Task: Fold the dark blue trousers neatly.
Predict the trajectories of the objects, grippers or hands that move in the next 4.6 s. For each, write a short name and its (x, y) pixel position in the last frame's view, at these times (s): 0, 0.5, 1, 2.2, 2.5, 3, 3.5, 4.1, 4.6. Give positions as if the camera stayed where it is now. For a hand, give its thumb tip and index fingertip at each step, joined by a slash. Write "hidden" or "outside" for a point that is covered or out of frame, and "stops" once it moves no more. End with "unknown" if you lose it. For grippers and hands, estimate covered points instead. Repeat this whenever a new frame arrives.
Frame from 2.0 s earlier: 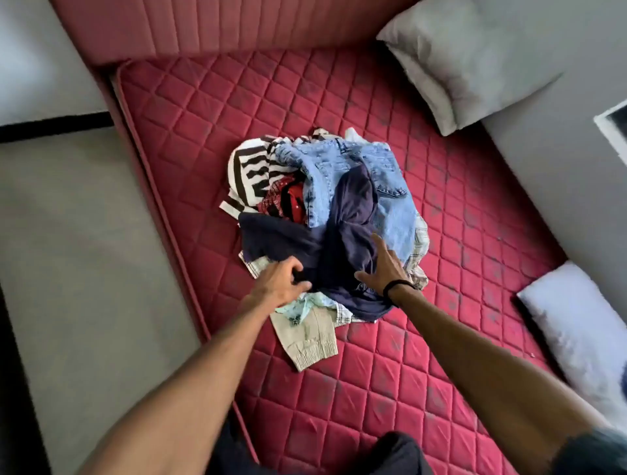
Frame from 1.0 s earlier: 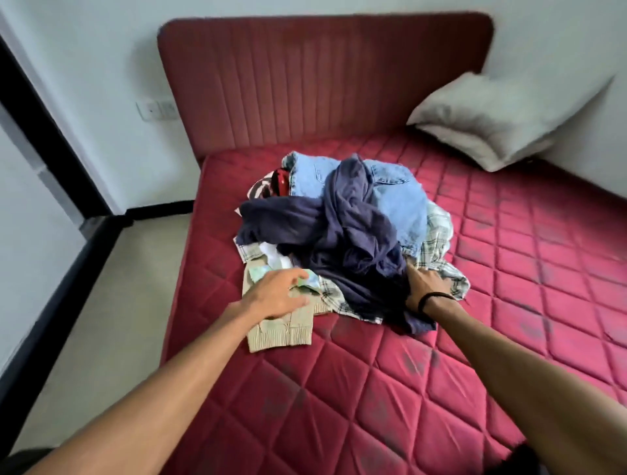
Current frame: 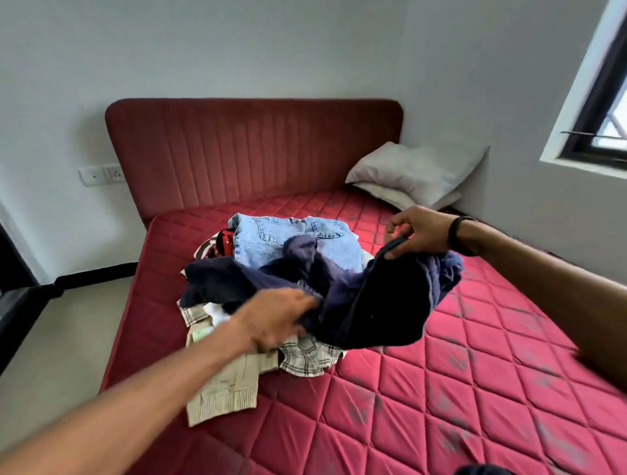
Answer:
dark blue trousers: (343, 292) (382, 278) (255, 317) (194, 39) outside hidden outside (79, 1) outside
left hand: (304, 331)/(316, 302) (312, 332)/(374, 314) outside outside unknown
right hand: (388, 259)/(391, 245) (407, 191)/(407, 172) (390, 173)/(411, 184) outside outside unknown

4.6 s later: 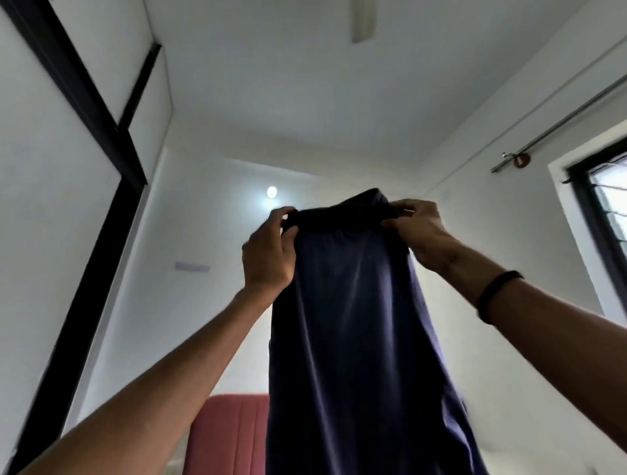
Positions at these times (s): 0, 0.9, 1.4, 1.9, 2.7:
dark blue trousers: (358, 357) outside outside outside outside
left hand: (292, 225)/(293, 207) outside outside outside outside
right hand: (383, 227)/(381, 211) outside outside outside outside

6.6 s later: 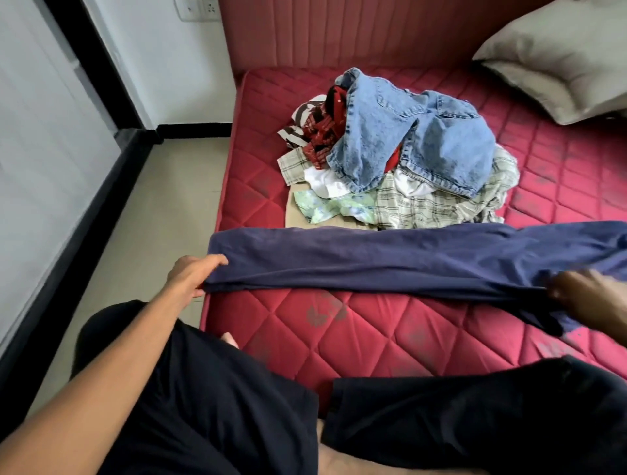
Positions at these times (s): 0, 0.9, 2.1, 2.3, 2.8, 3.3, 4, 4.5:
dark blue trousers: (431, 262) (410, 269) (447, 278) (444, 277) (467, 257) (388, 265) (366, 290) (367, 292)
left hand: (226, 262)/(215, 267) (191, 152)/(183, 136) (533, 296)/(515, 263) (538, 288)/(515, 261) (457, 223)/(463, 246) (342, 266)/(344, 272) (323, 226)/(309, 224) (328, 296)/(303, 298)
right hand: (551, 309)/(552, 307) (303, 230)/(297, 244) (590, 272)/(616, 269) (581, 280)/(589, 285) (425, 282)/(426, 242) (369, 287)/(369, 250) (392, 283)/(426, 306) (408, 294)/(421, 305)

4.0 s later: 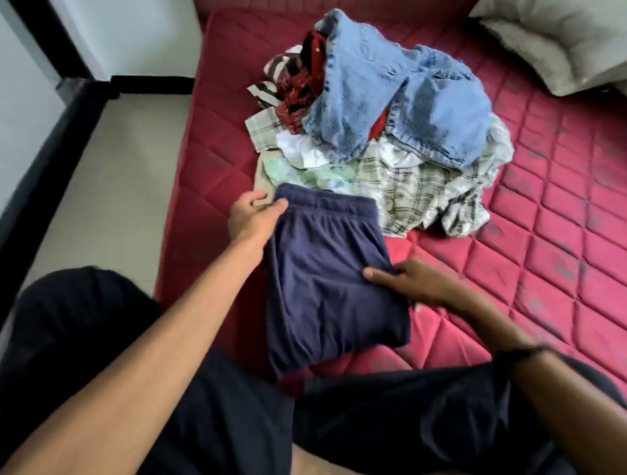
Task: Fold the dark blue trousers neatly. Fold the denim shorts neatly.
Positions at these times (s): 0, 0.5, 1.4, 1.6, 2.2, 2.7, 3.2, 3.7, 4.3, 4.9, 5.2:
dark blue trousers: (333, 279) (332, 275) (567, 237) outside (606, 266) (573, 258) stops
light blue denim shorts: (400, 93) (400, 93) (400, 93) (400, 93) (400, 93) (400, 93) (398, 86) (380, 145) (345, 222) (357, 154) outside
left hand: (287, 200)/(272, 198) (291, 283)/(264, 284) (547, 181)/(511, 197) (620, 193)/(581, 186) (520, 249)/(509, 246) (412, 173)/(408, 178) (341, 85)/(327, 95) (250, 149)/(230, 162) (295, 144)/(273, 118) outside unknown
right hand: (364, 268)/(401, 292) (382, 279)/(395, 290) (626, 237)/(607, 238) outside (551, 274)/(575, 256) (448, 156)/(475, 140) (460, 134)/(471, 138) (517, 245)/(522, 249) (435, 158)/(442, 112) outside/(578, 11) unknown

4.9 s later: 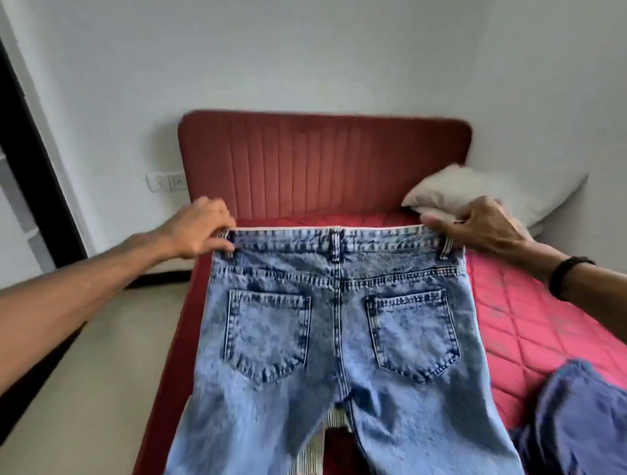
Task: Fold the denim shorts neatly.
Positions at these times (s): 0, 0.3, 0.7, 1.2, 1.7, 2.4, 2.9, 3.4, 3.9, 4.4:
light blue denim shorts: (338, 353) (347, 183) (339, 380) (321, 425) (318, 422) (318, 420) (321, 425) (320, 423) (321, 427) (328, 461)
left hand: (239, 252)/(228, 237) (173, 42)/(173, 20) (140, 463)/(170, 440) outside outside outside outside outside outside (309, 442)/(302, 443)
right hand: (425, 218)/(471, 240) (550, 37)/(562, 76) (511, 442)/(542, 459) outside outside outside outside outside outside outside/(329, 454)

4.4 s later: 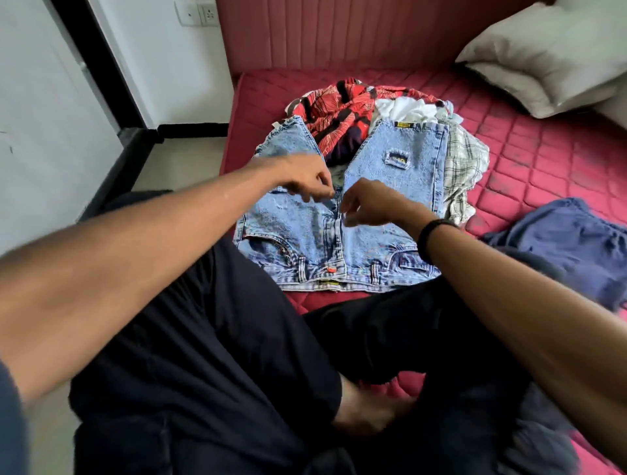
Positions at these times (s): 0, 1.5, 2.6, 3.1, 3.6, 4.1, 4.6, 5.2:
light blue denim shorts: (343, 220) (337, 206) (337, 209) (336, 211) (337, 210) (337, 206) (338, 205) (312, 179)
left hand: (332, 194)/(326, 199) (341, 215)/(334, 213) (346, 214)/(332, 216) (346, 212)/(331, 217) (343, 212)/(329, 218) (340, 242)/(332, 226) (262, 278)/(305, 249) (243, 236)/(270, 224)
right hand: (348, 222)/(344, 212) (335, 234)/(334, 232) (339, 246)/(337, 246) (334, 239)/(336, 238) (338, 257)/(336, 256) (345, 274)/(342, 268) (401, 268)/(399, 255) (325, 210)/(312, 199)

